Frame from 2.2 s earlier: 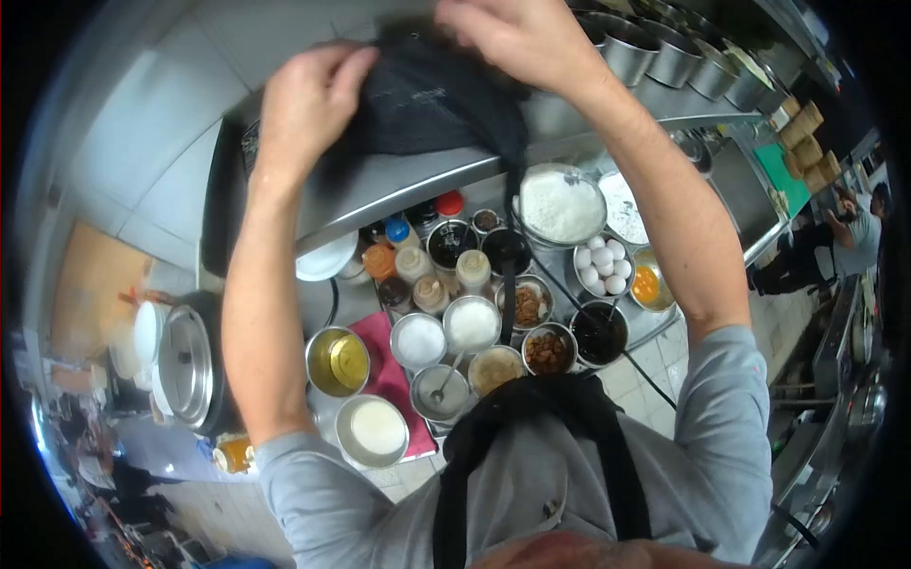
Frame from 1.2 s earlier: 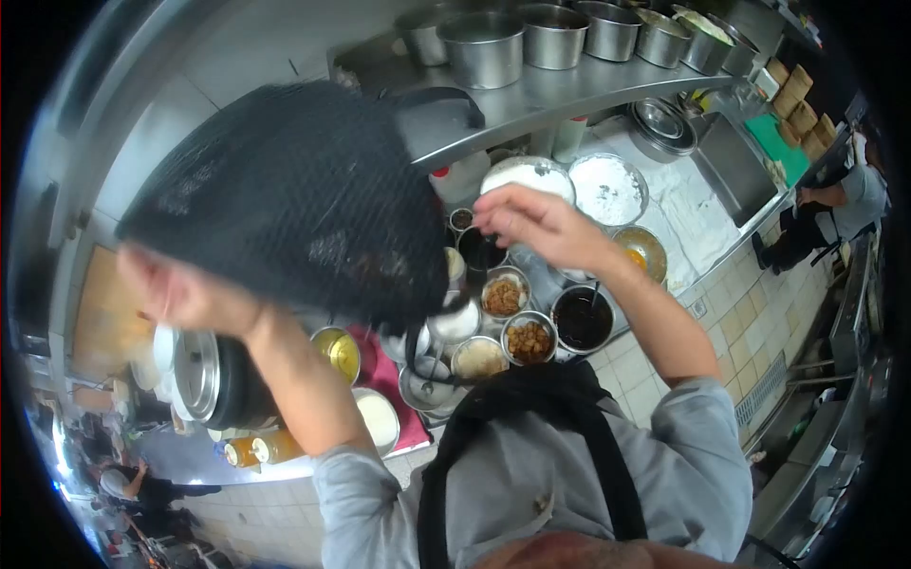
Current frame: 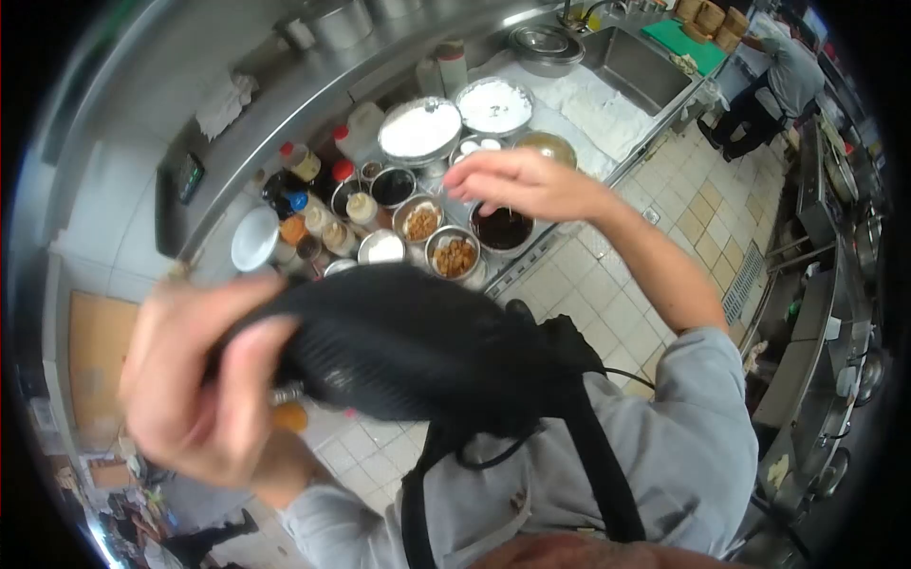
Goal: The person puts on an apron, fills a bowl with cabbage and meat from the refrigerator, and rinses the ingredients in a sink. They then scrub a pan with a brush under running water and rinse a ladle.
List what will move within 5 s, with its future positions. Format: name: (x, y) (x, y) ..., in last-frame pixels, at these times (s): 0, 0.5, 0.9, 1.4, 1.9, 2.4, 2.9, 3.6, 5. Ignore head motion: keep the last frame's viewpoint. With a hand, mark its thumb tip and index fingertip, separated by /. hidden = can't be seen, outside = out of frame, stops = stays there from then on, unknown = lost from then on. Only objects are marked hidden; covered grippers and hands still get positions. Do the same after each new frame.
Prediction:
black mesh waist pouch: (399, 346) (680, 221) (705, 245) (721, 235) (688, 265) hidden hidden hidden hidden
left hand: (264, 310)/(246, 285) (707, 168)/(700, 143) (667, 231)/(669, 216) (723, 218)/(735, 209) (629, 227)/(627, 204) (531, 420)/(531, 420) (543, 445)/(544, 444) (555, 471)/(557, 465) (481, 404)/(476, 400)
right hand: (472, 180)/(449, 181) (676, 224)/(665, 113) (723, 226)/(719, 213) (712, 233)/(708, 198) (693, 240)/(692, 237) (678, 335)/(674, 337) (666, 339)/(661, 341) (669, 348)/(663, 350) (688, 323)/(685, 339)

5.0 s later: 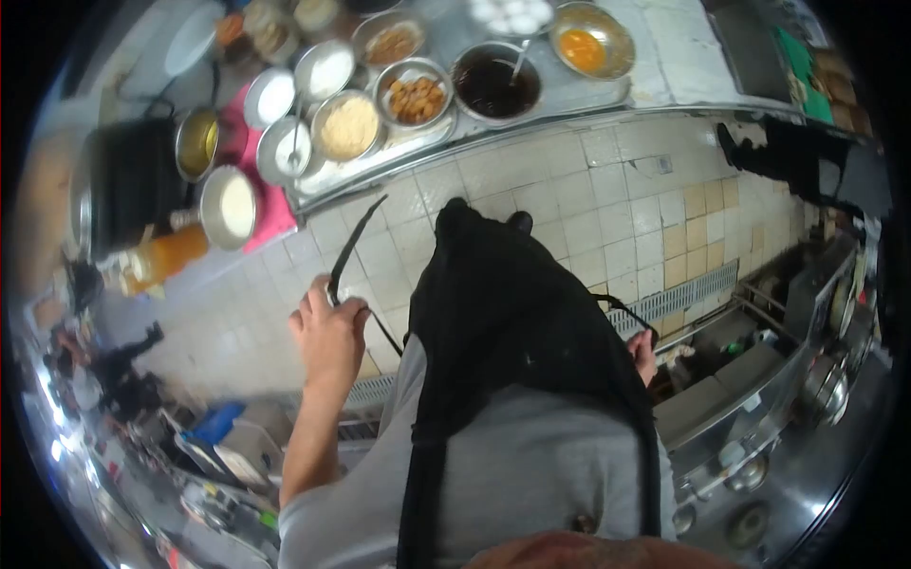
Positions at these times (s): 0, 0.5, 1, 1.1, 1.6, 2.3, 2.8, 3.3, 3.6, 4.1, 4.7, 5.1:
left hand: (366, 313)/(362, 306) (364, 331)/(361, 311) (337, 357)/(332, 335) (324, 358)/(313, 334) (430, 297)/(371, 255) (423, 279)/(385, 243) (429, 283)/(418, 255) (435, 277)/(435, 255) (447, 265)/(454, 252) (487, 265)/(491, 249) (514, 273)/(521, 248) (515, 285)/(522, 259)
right hand: (646, 329)/(631, 342) (664, 291)/(651, 305) (697, 326)/(684, 343) (699, 328)/(685, 347) (583, 265)/(588, 286) (579, 248)/(575, 253) (579, 234)/(555, 244) (579, 232)/(554, 248) (568, 246)/(550, 265) (552, 272)/(569, 281) (559, 274)/(572, 286) (558, 277)/(568, 290)

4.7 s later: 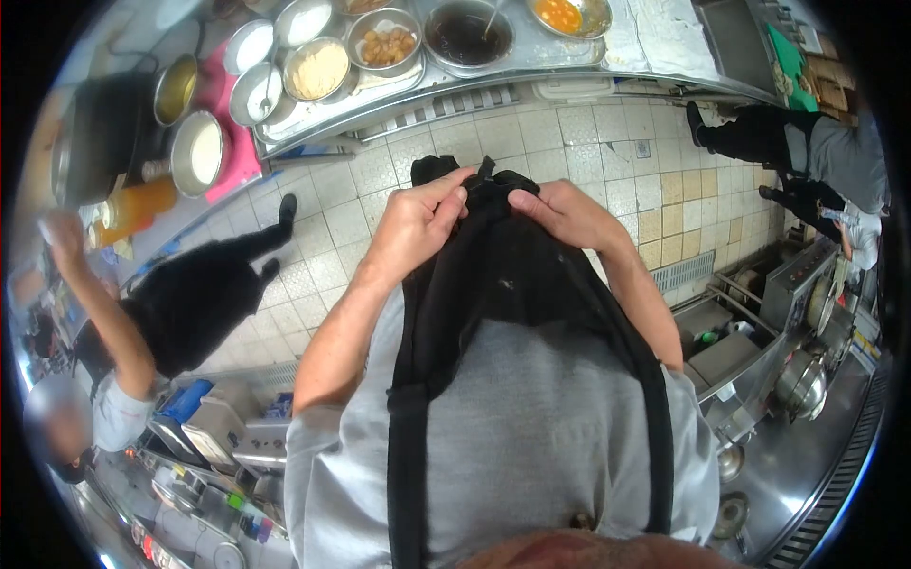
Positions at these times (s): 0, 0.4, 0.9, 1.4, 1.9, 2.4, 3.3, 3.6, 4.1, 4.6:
left hand: (464, 190)/(472, 167) (465, 202)/(473, 179) (464, 214)/(479, 176) (462, 227)/(484, 194) (419, 200)/(429, 177) (251, 133)/(244, 106) unknown
right hand: (512, 192)/(529, 215) (512, 197)/(525, 221) (505, 200)/(528, 217) (538, 231)/(530, 218) (574, 185)/(566, 182) (576, 181)/(569, 186) (497, 105)/(492, 116) (469, 91)/(466, 102) (485, 97)/(479, 104) (484, 97)/(481, 107)

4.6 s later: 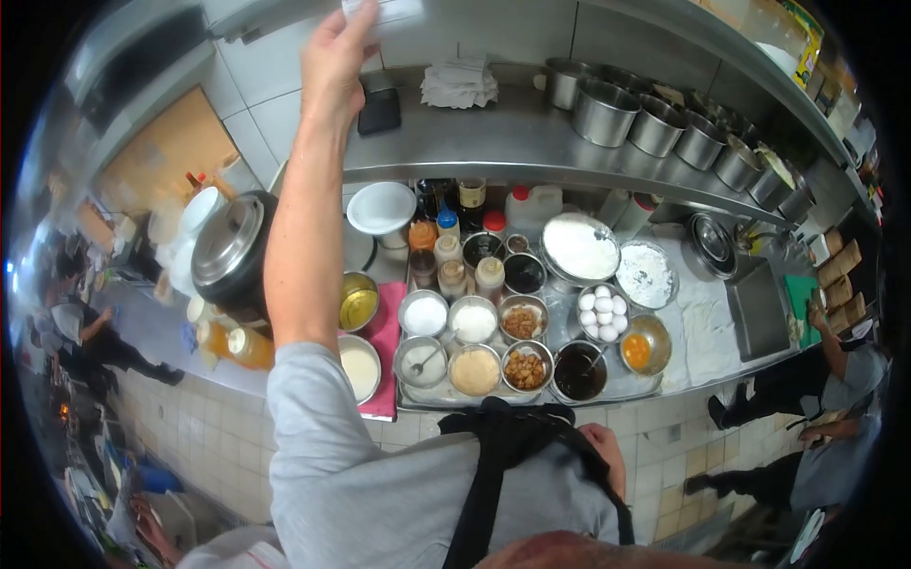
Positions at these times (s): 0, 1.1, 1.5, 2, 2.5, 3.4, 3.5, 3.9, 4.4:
medium steel mixing bowl: hidden hidden (712, 246) (712, 246) (712, 246) (712, 246) (712, 246) (724, 248) (768, 267)
left hand: (372, 3)/(373, 2) (532, 138)/(523, 115) (722, 335)/(726, 328) (731, 276)/(729, 271) (714, 258)/(711, 254) (738, 238)/(732, 225) (732, 261)/(732, 249) (728, 227)/(727, 226) (768, 284)/(775, 284)
right hand: (582, 426)/(577, 431) (615, 456)/(609, 459) (685, 443)/(676, 447) (731, 429)/(724, 431) (761, 379)/(757, 380) (767, 324)/(763, 325) (763, 327)/(760, 329) (769, 324)/(766, 328) (785, 312)/(770, 312)

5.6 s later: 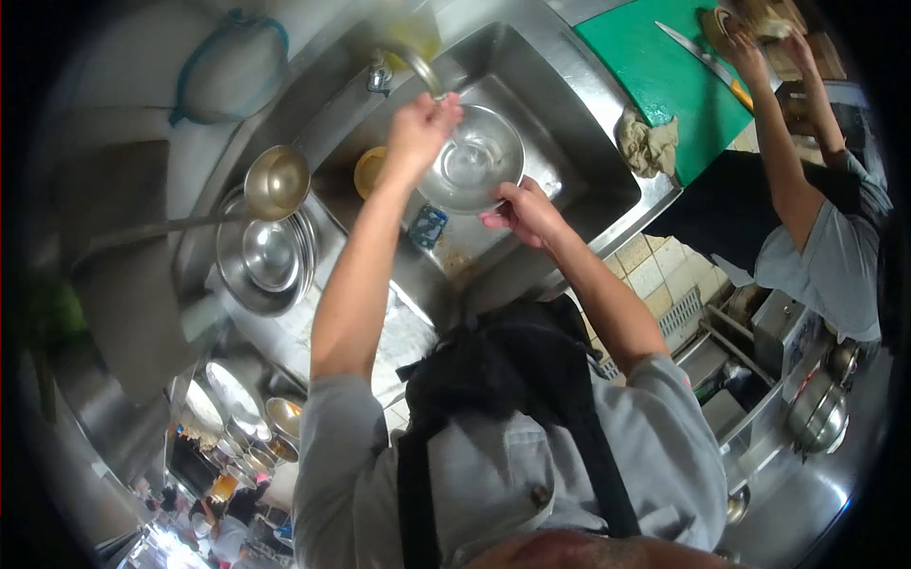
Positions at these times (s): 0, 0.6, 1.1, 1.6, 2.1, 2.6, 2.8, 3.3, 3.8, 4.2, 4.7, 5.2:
medium steel mixing bowl: (468, 158) (513, 147) (534, 223) (382, 298) (344, 365) (344, 353) (340, 345) (352, 334) (341, 338) (329, 354) (338, 346) (338, 340)
handful of broccoli florets: hidden hidden hidden hidden hidden hidden hidden hidden (211, 503) (329, 368) (335, 360) (336, 353)
left hand: (449, 97)/(456, 105) (402, 110)/(406, 77) (393, 258)/(397, 240) (149, 535)/(136, 521) (56, 390)/(44, 372) (63, 368)/(47, 328) (59, 356)/(42, 316) (44, 325)/(32, 302) (229, 513)/(204, 493) (146, 519)/(130, 512) (69, 350)/(58, 324) (59, 350)/(49, 322)
right hand: (496, 185)/(483, 183) (547, 179)/(558, 139) (549, 235)/(572, 185) (405, 313)/(397, 295) (359, 375)/(353, 356) (360, 366)/(358, 348) (357, 355)/(354, 339) (370, 339)/(365, 322) (362, 352)/(359, 332) (352, 371)/(339, 347) (362, 365)/(356, 339) (363, 356)/(355, 333)

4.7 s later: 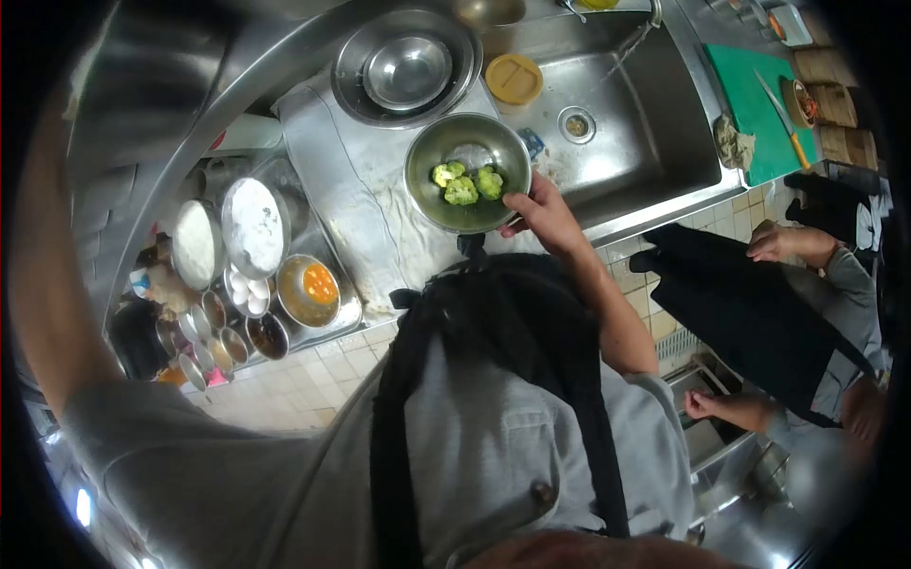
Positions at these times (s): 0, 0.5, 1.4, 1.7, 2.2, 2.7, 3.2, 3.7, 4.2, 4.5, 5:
medium steel mixing bowl: (468, 174) (458, 175) (442, 206) (447, 201) (457, 196) (452, 193) (457, 192) (445, 190) (437, 200) (423, 200) (426, 198)
handful of broccoli florets: (465, 184) (457, 184) (445, 220) (450, 214) (460, 208) (455, 206) (460, 205) (447, 206) (441, 215) (447, 209) hidden
single broccoli floret: hidden hidden (418, 193) (427, 188) (444, 182) (437, 178) (440, 178) (428, 180) (420, 189) hidden hidden
handful of napa cabbage pieces: hidden hidden hidden hidden hidden hidden hidden hidden (128, 302) (423, 194) (421, 199)
right hand: (508, 192)/(501, 169) (499, 191)/(491, 169) (482, 214)/(473, 199) (486, 215)/(476, 199) (496, 215)/(488, 194) (491, 207)/(482, 186) (495, 205)/(486, 185) (484, 206)/(476, 189) (480, 206)/(471, 190) (464, 211)/(455, 196) (467, 210)/(458, 193)

